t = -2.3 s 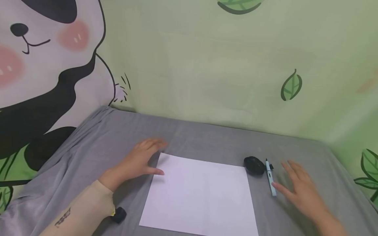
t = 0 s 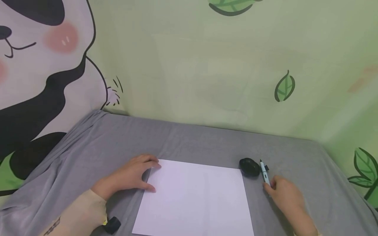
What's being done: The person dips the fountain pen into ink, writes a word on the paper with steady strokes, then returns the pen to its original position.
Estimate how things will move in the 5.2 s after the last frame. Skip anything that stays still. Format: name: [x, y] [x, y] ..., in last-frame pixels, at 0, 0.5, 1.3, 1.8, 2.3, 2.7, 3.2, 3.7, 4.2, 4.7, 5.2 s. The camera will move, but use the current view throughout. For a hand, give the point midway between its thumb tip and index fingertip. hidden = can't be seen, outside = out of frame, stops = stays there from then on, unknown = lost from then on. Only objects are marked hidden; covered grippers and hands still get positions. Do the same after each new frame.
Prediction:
light blue fountain pen: [266, 178] [270, 174] [279, 167] [283, 166] [285, 167] [281, 167] [283, 167] [285, 168] [285, 167] [287, 169] [281, 164]
right hand: [259, 182] [264, 177] [273, 166] [278, 163] [280, 162] [274, 161] [276, 159] [272, 162] [272, 161] [273, 162] [265, 158]

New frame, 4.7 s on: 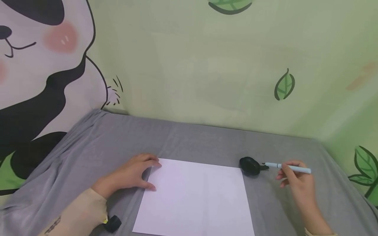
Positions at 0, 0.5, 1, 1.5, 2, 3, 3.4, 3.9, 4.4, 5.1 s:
light blue fountain pen: [286, 167] [281, 163] [273, 165] [270, 166] stops
right hand: [272, 160] [265, 157] [258, 159] [255, 161] stops

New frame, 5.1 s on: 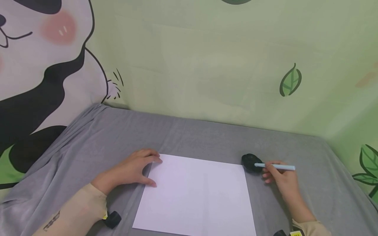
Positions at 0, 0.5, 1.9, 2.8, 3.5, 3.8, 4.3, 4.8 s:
light blue fountain pen: [272, 166] [274, 165] [277, 166] [281, 160] [271, 155] [263, 155] [247, 155] [227, 158]
right hand: [257, 161] [258, 160] [258, 160] [261, 154] [250, 150] [242, 151] [228, 151] [209, 154]

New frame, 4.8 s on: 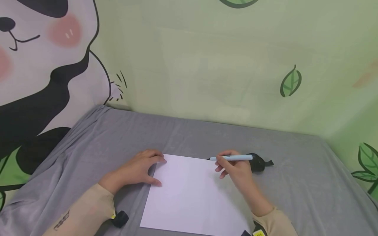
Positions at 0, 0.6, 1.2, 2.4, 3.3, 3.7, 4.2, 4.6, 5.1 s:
light blue fountain pen: [230, 158] [217, 166] stops
right hand: [213, 154] [203, 163] [202, 165] [200, 166] [201, 166] [201, 166] [202, 166] stops

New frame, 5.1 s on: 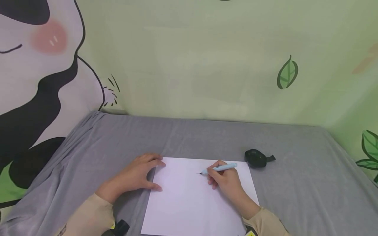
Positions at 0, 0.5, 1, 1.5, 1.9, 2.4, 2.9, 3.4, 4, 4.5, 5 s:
light blue fountain pen: [219, 168] [221, 169] [223, 168] [224, 168] [225, 167] [228, 167] [230, 167] [232, 166] [234, 166] stops
right hand: [204, 166] [206, 166] [208, 166] [209, 166] [211, 165] [213, 165] [215, 164] [217, 164] [219, 163] [221, 163] [223, 163]

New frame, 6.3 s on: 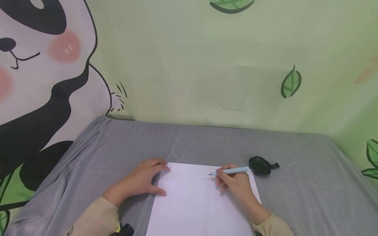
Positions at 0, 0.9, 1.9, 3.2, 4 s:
light blue fountain pen: [230, 171] [229, 172] [229, 173] [228, 176] [226, 178]
right hand: [213, 167] [213, 167] [213, 168] [213, 172] [211, 176]

